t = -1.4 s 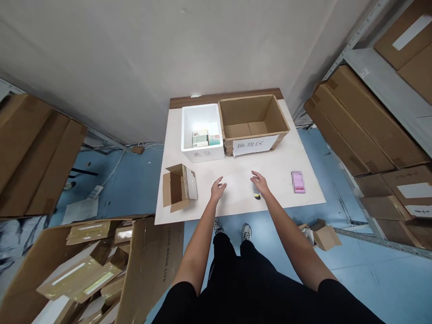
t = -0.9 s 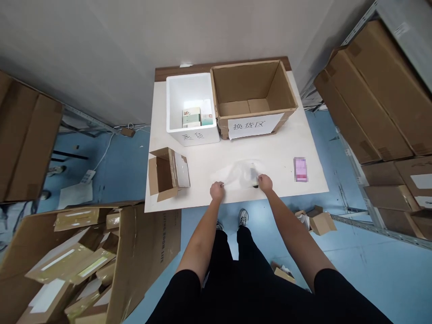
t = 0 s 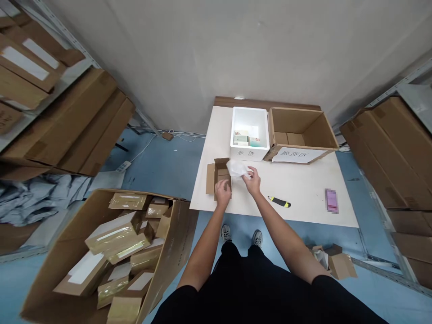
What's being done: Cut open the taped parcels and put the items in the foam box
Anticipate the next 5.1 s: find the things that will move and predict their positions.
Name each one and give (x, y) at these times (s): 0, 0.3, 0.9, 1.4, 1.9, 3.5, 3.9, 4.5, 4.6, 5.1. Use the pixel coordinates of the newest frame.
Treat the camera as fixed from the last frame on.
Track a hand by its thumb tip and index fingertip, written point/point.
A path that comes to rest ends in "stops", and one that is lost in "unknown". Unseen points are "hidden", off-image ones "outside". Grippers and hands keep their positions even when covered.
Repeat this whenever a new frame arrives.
small open cardboard box: (220, 176) (224, 177) (239, 166) (317, 183) (392, 271) (344, 261) stops
clear plastic wrapping: (238, 169) (219, 177) (238, 178) (336, 199) outside hidden hidden hidden hidden hidden
yellow and black utility knife: (279, 202) (279, 202) (279, 202) (279, 202) (279, 202) (270, 198) (283, 199) (306, 200) stops
left hand: (227, 186)/(229, 180) (220, 199)/(220, 193) (232, 189)/(234, 188) (322, 206)/(322, 207) (423, 294)/(431, 292) (270, 195)/(271, 188) (275, 191)/(277, 183) (260, 191)/(260, 181) (247, 193)/(246, 183) (138, 252)/(126, 246)
right hand: (243, 175)/(245, 170) (221, 182)/(221, 179) (242, 191)/(244, 183) (332, 214)/(335, 207) (428, 313)/outside (281, 204)/(279, 198) unknown

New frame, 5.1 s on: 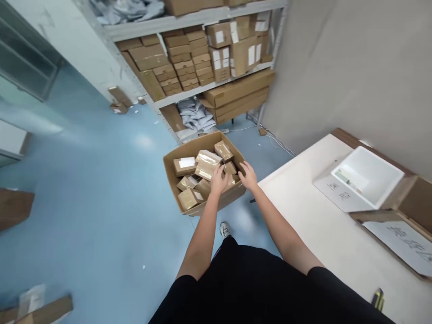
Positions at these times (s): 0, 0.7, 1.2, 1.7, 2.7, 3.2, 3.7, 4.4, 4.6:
yellow and black utility knife: (377, 301) (377, 301) (377, 301) (377, 301) (377, 301) (377, 301) (377, 301) (379, 292) (364, 284)
taped parcel with white label: (208, 163) (210, 161) (207, 161) (210, 151) (314, 218) (318, 215) (321, 215) (334, 234) (331, 232)
left hand: (227, 174)/(225, 165) (205, 156)/(201, 153) (200, 160)/(194, 158) (200, 153)/(195, 148) (303, 213)/(303, 204) (317, 204)/(322, 197) (321, 218)/(322, 204) (332, 232)/(335, 218) (328, 236)/(333, 217)
right hand: (240, 173)/(239, 164) (217, 160)/(216, 155) (215, 160)/(216, 160) (221, 154)/(224, 153) (324, 233)/(327, 230) (321, 231)/(330, 232) (324, 231)/(334, 228) (382, 290)/(385, 290) (363, 283)/(364, 287)

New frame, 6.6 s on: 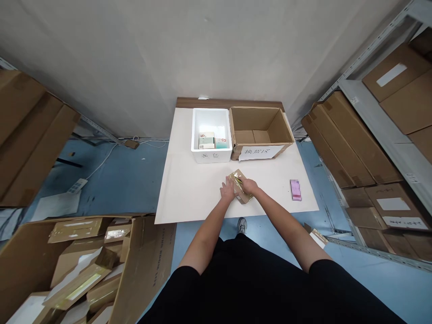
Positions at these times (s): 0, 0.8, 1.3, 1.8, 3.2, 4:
yellow and black utility knife: (238, 180) (261, 202) (253, 181) (243, 178) (249, 193) (250, 197)
taped parcel with white label: (240, 186) (241, 185) (235, 185) (228, 189) stops
left hand: (240, 194)/(233, 178) (239, 193)/(232, 178) (235, 193)/(224, 181) (235, 198)/(237, 190) (234, 201)/(236, 186) (236, 190)/(235, 178)
right hand: (241, 190)/(238, 178) (262, 206)/(257, 198) (246, 186)/(256, 178) (241, 184)/(246, 175) (249, 192)/(253, 198) (252, 198)/(249, 195)

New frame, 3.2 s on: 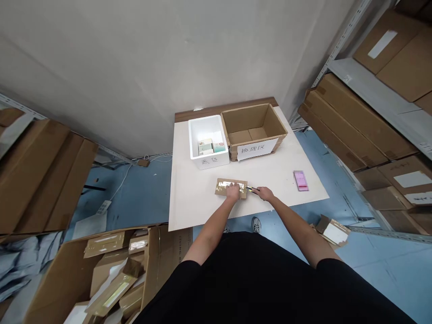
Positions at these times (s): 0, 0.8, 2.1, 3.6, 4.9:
yellow and black utility knife: (253, 190) (253, 193) (254, 190) (261, 187) (250, 189)
left hand: (239, 199)/(239, 185) (239, 189)/(236, 178) (239, 186)/(235, 178) (236, 184)/(231, 178) (233, 193)/(240, 187)
right hand: (252, 189)/(257, 195) (255, 194)/(253, 192) (248, 191)/(254, 190) (259, 187)/(262, 189) (243, 193)/(250, 191)

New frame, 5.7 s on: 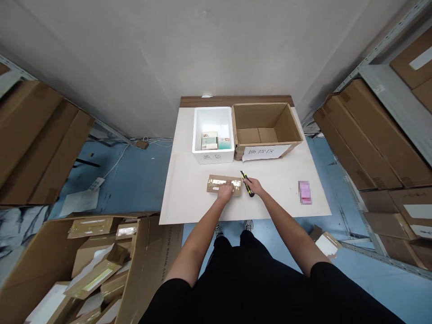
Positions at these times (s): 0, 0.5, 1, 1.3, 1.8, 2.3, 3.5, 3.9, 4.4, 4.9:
yellow and black utility knife: (247, 184) (245, 185) (248, 187) (246, 188) (246, 192) (250, 193) (227, 188) (246, 190) (233, 187) (237, 180)
taped parcel with white label: (224, 185) (224, 186) (224, 185) (225, 184) (225, 185) (225, 186) (216, 185) (229, 186) (223, 187) (233, 183)
left hand: (230, 192)/(233, 186) (228, 194)/(231, 184) (235, 193)/(234, 185) (234, 188)/(231, 175) (234, 183)/(232, 175) (234, 183)/(231, 175) (208, 185)/(208, 183) (226, 189)/(225, 188) (220, 198)/(216, 178) (236, 198)/(227, 178)
right hand: (243, 179)/(245, 184) (243, 186)/(246, 188) (247, 186)/(250, 191) (250, 190)/(246, 187) (243, 195)/(244, 187) (245, 193)/(250, 189) (220, 184)/(221, 184) (242, 183)/(243, 188) (228, 183)/(228, 185) (233, 178)/(234, 178)

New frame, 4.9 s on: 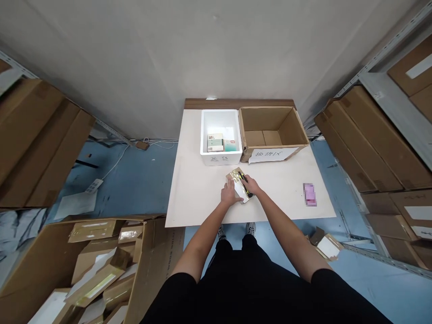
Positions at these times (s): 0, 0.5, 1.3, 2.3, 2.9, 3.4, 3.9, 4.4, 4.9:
yellow and black utility knife: (245, 182) (238, 176) (263, 192) (250, 186) (252, 188) (253, 188) (252, 189) stops
taped parcel with white label: (240, 184) (240, 185) (242, 185) (231, 187) stops
left hand: (243, 200)/(233, 179) (244, 200)/(234, 179) (247, 199)/(236, 180) (240, 198)/(240, 183) (240, 199)/(240, 183) (241, 198)/(242, 185) (239, 191)/(238, 177) (240, 185)/(238, 178) (239, 185)/(238, 178)
right hand: (241, 179)/(242, 179) (238, 179)/(239, 177) (261, 196)/(263, 195) (251, 187)/(254, 190) stops

